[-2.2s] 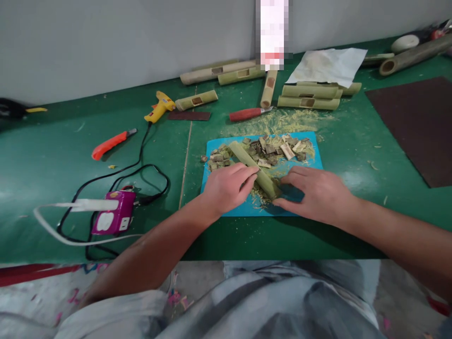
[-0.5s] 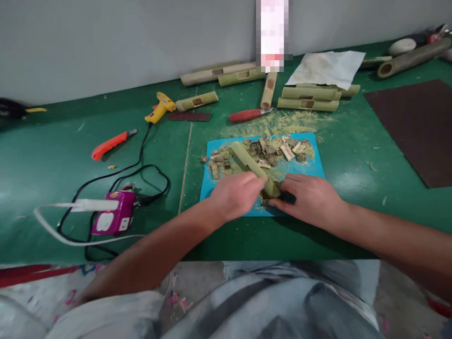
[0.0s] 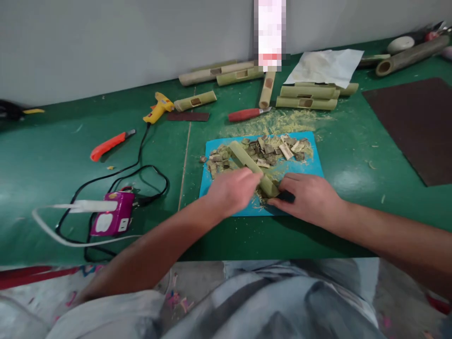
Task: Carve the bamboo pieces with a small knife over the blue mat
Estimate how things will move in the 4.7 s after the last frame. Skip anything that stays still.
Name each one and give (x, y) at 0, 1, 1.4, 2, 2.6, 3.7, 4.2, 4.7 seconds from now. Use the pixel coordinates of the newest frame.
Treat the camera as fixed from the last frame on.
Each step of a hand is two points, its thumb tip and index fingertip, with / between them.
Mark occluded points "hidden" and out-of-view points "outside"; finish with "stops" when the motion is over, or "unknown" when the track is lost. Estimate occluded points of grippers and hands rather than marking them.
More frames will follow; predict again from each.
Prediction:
small knife: (260, 175) (267, 187) (270, 192) hidden hidden (264, 174) hidden hidden

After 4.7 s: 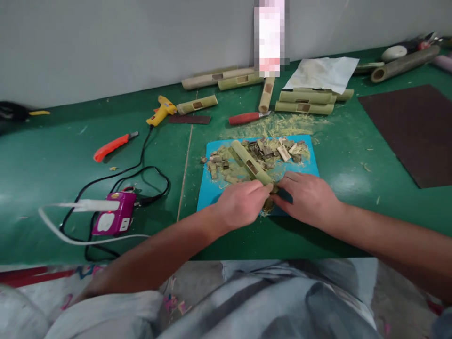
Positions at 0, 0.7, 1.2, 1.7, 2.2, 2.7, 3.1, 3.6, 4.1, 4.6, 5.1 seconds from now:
small knife: hidden (270, 190) (271, 190) (271, 191) (271, 191) (270, 191) (270, 192) (267, 186) (263, 180) (260, 174) hidden

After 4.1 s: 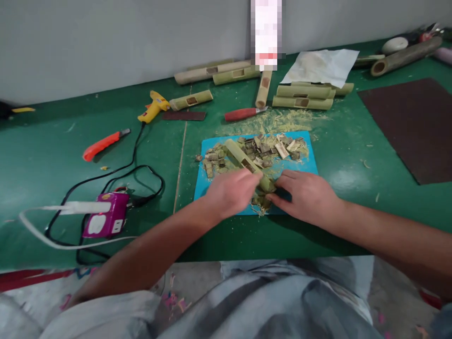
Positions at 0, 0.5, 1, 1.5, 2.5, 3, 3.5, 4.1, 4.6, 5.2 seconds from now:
small knife: (262, 179) (259, 173) hidden hidden (259, 169) (264, 177) (270, 186) (263, 174) (258, 165) (258, 168)
left hand: (241, 188)/(244, 184) (243, 189)/(244, 187) (244, 192)/(248, 186) (243, 188)/(247, 182) (242, 186)/(244, 183) (241, 185)/(246, 179) (247, 193)/(253, 186) (243, 184)/(247, 177) (238, 178)/(243, 171) (238, 181)/(244, 173)

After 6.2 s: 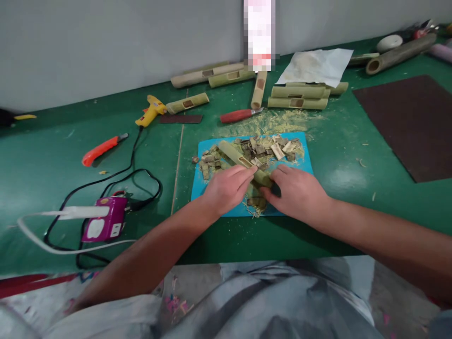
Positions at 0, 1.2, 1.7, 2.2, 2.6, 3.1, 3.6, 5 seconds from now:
green bamboo tube with rectangular slot: (245, 164) (242, 167) (244, 166) (245, 164) (244, 163) (245, 162) (246, 161) (253, 157)
small knife: (254, 167) (252, 164) (252, 166) (253, 165) hidden hidden hidden (177, 140)
left hand: (233, 179)/(237, 170) (231, 175)/(236, 167) (228, 177)/(234, 170) (232, 178)/(237, 170) (237, 186)/(242, 180) (237, 187)/(242, 180) (238, 189)/(244, 182) (162, 144)/(166, 138)
right hand: (245, 188)/(253, 186) (243, 192)/(250, 191) (244, 190)/(253, 187) (247, 192)/(257, 188) (245, 191)/(256, 189) (245, 192)/(257, 190) (246, 190)/(257, 189) (263, 170)/(265, 166)

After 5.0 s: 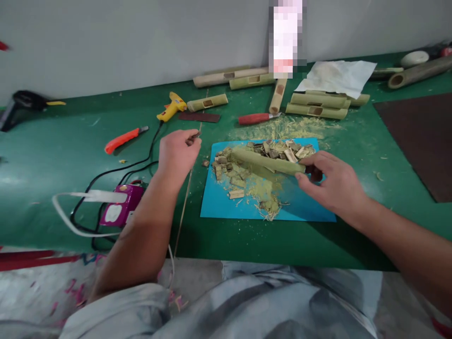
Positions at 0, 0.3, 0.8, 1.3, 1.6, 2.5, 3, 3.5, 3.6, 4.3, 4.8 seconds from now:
green bamboo tube with rectangular slot: (268, 162) (272, 148) (276, 143) (286, 133) (302, 114) (324, 104) (327, 105) (325, 105) (326, 105) (326, 106) (330, 104)
blue mat: (267, 179) (267, 179) (267, 179) (267, 179) (267, 179) (267, 179) (267, 179) (267, 179) (267, 179) (289, 187) (293, 176)
small knife: (194, 138) (199, 150) (206, 142) (215, 140) (220, 134) hidden hidden hidden hidden hidden hidden
left hand: (180, 141)/(183, 135) (185, 159)/(187, 148) (195, 147)/(195, 136) (201, 149)/(198, 135) (207, 140)/(206, 127) (250, 141)/(262, 134) (245, 143)/(258, 133) (244, 143)/(256, 132) (244, 144)/(256, 132) (246, 147)/(256, 131) (246, 134)/(255, 115)
right hand: (278, 175)/(279, 171) (285, 166)/(288, 164) (289, 163)/(289, 160) (296, 154)/(296, 155) (310, 142)/(309, 146) (323, 132)/(319, 137) stops

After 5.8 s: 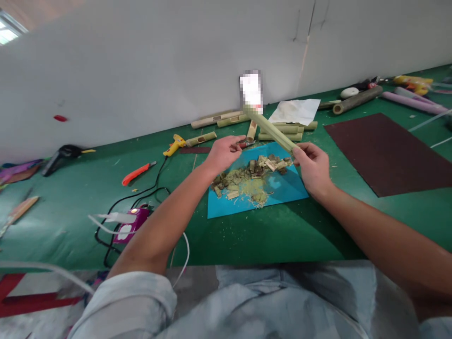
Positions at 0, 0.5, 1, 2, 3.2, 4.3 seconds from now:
green bamboo tube with rectangular slot: (271, 130) (248, 157) (247, 177) (227, 150) (222, 141) (222, 140)
blue mat: (255, 179) (252, 178) (252, 178) (252, 178) (246, 178) (236, 179)
left hand: (222, 152)/(228, 139) (195, 152)/(195, 146) (208, 174)/(206, 161) (195, 166)/(194, 152) (201, 163)/(195, 152) (200, 163)/(194, 151)
right hand: (274, 150)/(273, 152) (256, 169)/(258, 167) (251, 182)/(252, 179) unknown

